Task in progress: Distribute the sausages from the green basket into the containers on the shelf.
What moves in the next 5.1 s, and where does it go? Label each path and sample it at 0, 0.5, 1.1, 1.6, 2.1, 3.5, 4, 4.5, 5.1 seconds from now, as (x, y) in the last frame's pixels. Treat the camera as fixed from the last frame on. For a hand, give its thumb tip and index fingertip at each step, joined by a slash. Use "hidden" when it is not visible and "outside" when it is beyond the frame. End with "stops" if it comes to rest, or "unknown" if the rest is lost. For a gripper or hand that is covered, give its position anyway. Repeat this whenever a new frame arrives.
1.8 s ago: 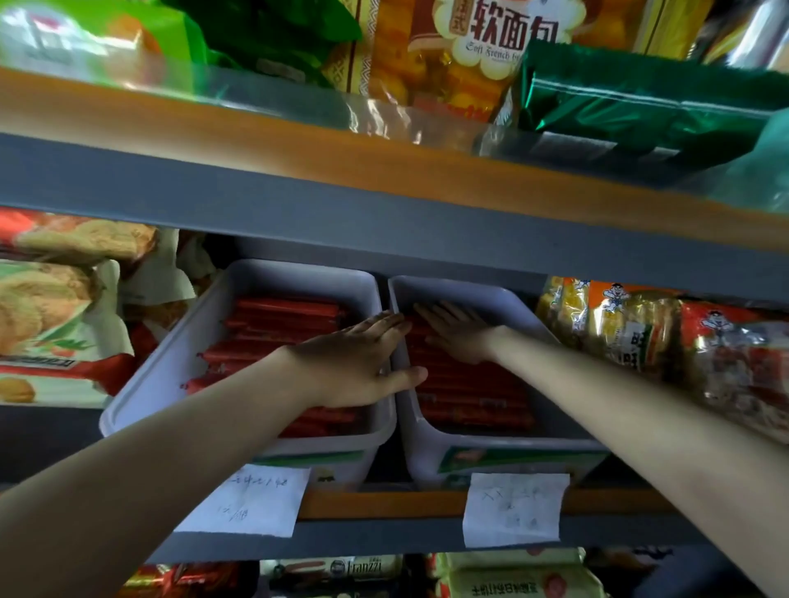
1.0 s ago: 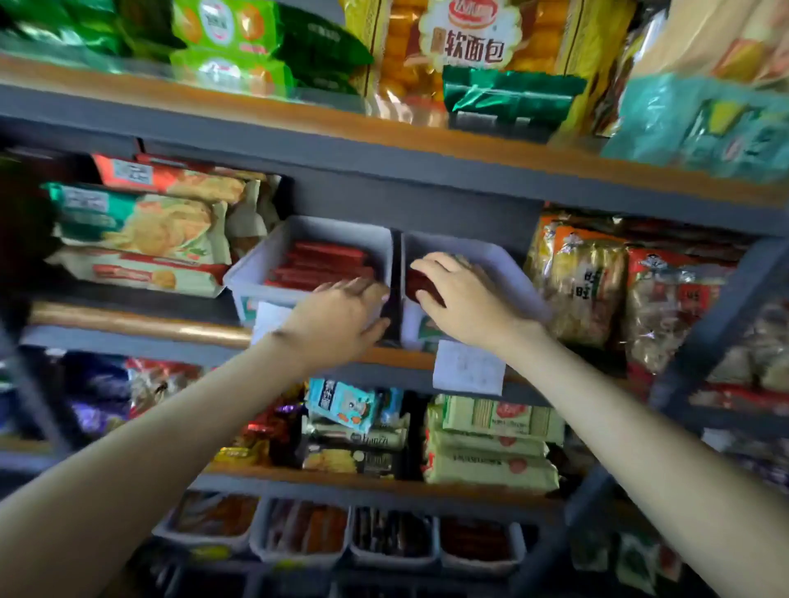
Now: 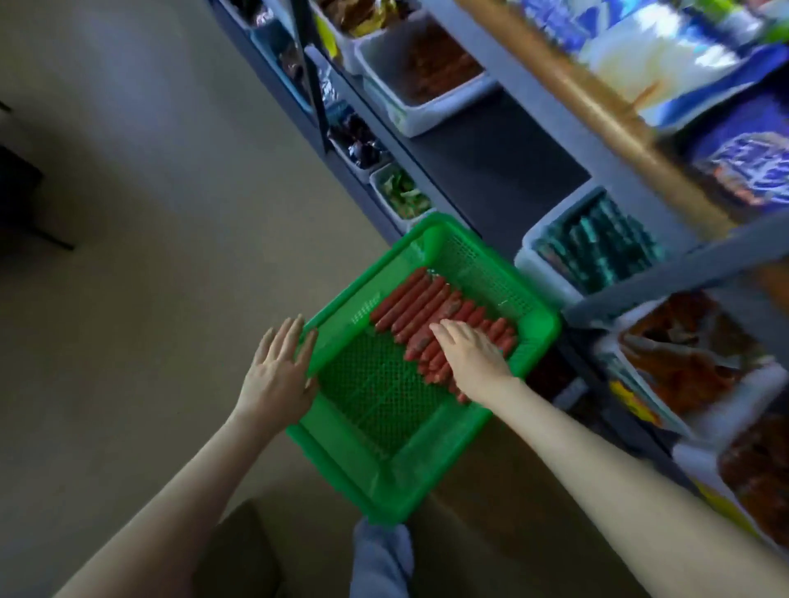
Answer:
first bunch of red sausages: (459, 344) (451, 334) (446, 347) outside hidden hidden hidden hidden hidden
left hand: (304, 396)/(305, 341) (325, 372)/(315, 321) (340, 362)/(327, 325) (689, 388)/(673, 358) unknown
right hand: (459, 348)/(434, 312) (440, 348)/(419, 324) (412, 342)/(416, 347) (751, 405)/(736, 394) unknown

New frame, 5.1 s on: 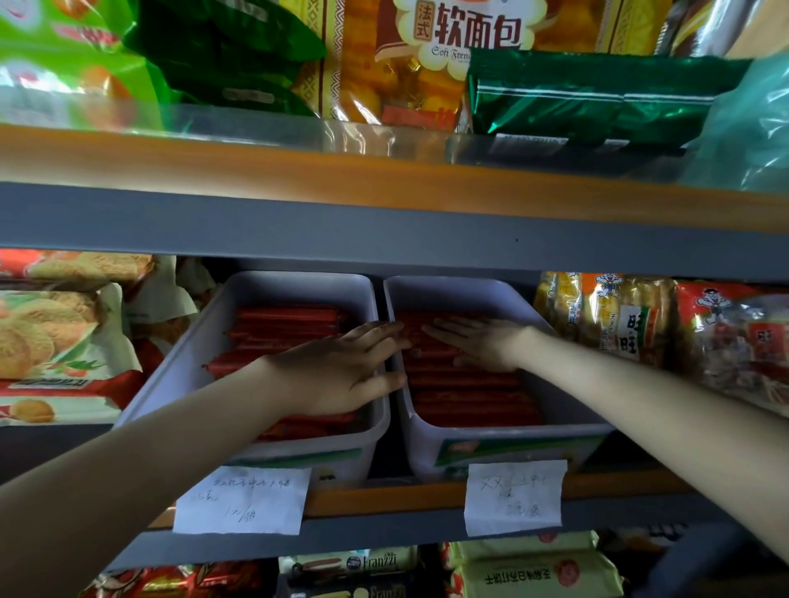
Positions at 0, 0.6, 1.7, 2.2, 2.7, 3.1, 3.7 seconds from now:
left hand: (403, 374)/(416, 334) (397, 365)/(394, 335) outside outside outside outside outside
right hand: (451, 362)/(451, 339) (434, 346)/(414, 315) outside unknown

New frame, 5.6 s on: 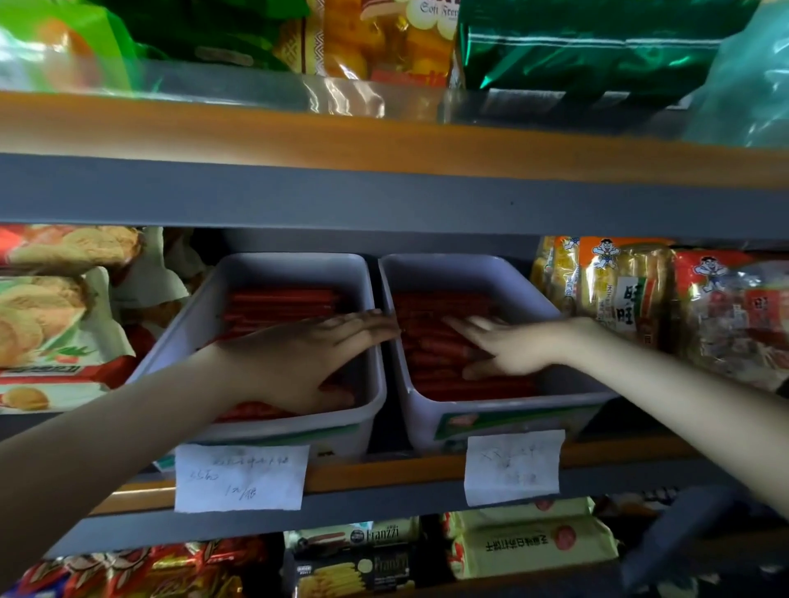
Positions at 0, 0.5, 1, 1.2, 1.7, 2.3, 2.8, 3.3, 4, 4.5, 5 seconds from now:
right hand: (461, 371)/(443, 317) (465, 374)/(442, 326) (463, 354)/(443, 314) (453, 330)/(433, 297) outside outside outside outside outside outside (657, 568)/(708, 550)

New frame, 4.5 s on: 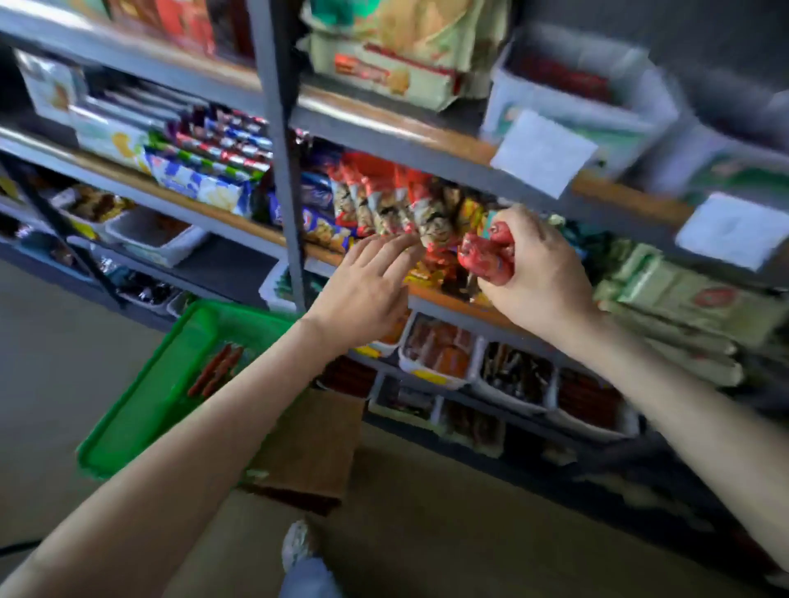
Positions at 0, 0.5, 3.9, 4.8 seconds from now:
third bunch of red sausages: (493, 254) outside (724, 126) hidden
left hand: (400, 287)/(412, 251) (626, 205)/(636, 176) (703, 92)/(692, 65) (197, 423)/(179, 387)
right hand: (474, 253)/(490, 234) outside (760, 94)/(722, 40) (308, 334)/(295, 309)

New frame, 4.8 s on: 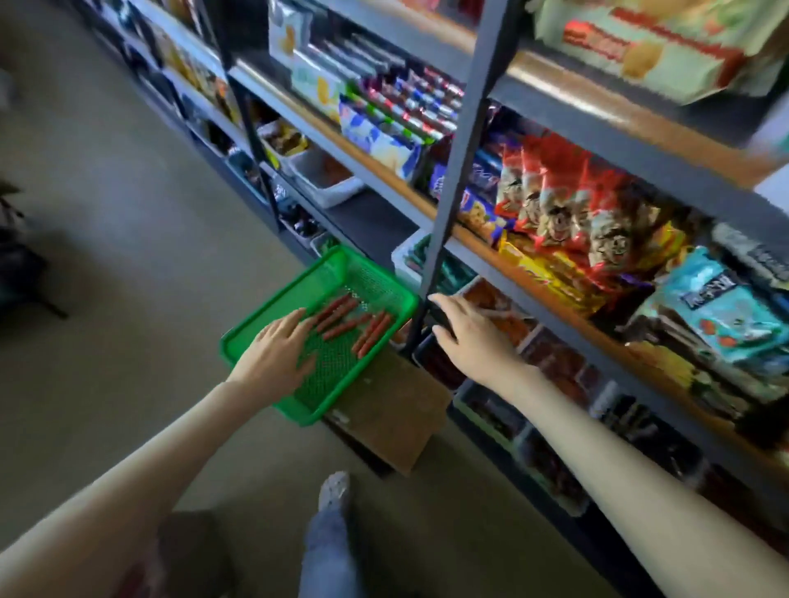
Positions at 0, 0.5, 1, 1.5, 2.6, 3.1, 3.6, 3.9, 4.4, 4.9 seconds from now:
fourth bunch of red sausages: (338, 314) (338, 314) (335, 309) (327, 304) (338, 306) (471, 245) outside outside outside outside
left hand: (311, 361)/(307, 323) (278, 326)/(270, 293) (288, 332)/(278, 300) (287, 336)/(281, 307) (292, 327)/(292, 298) (425, 271)/(435, 229) outside outside outside outside
right hand: (435, 319)/(429, 289) (370, 327)/(363, 303) (340, 332)/(330, 317) (331, 317)/(314, 297) (342, 319)/(340, 306) (462, 260)/(478, 233) outside outside outside outside

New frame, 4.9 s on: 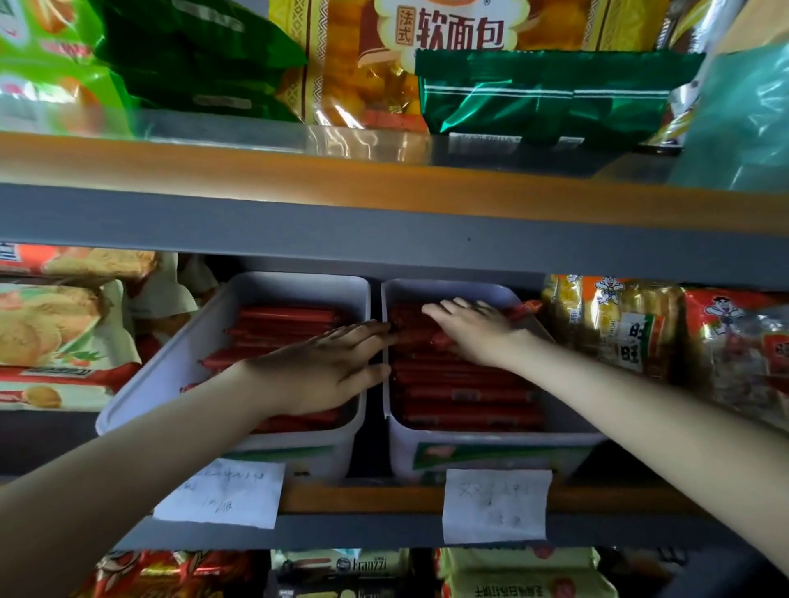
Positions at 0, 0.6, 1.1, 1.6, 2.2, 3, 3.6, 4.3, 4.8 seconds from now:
fourth bunch of red sausages: (466, 325) (442, 351) (446, 343) hidden hidden hidden hidden hidden hidden
left hand: (388, 364)/(405, 326) (388, 363)/(403, 325) (387, 365)/(408, 327) (355, 396)/(353, 363) outside outside outside outside outside
right hand: (440, 338)/(423, 301) (403, 385)/(395, 325) (442, 359)/(435, 321) (386, 372)/(372, 340) outside outside outside outside outside

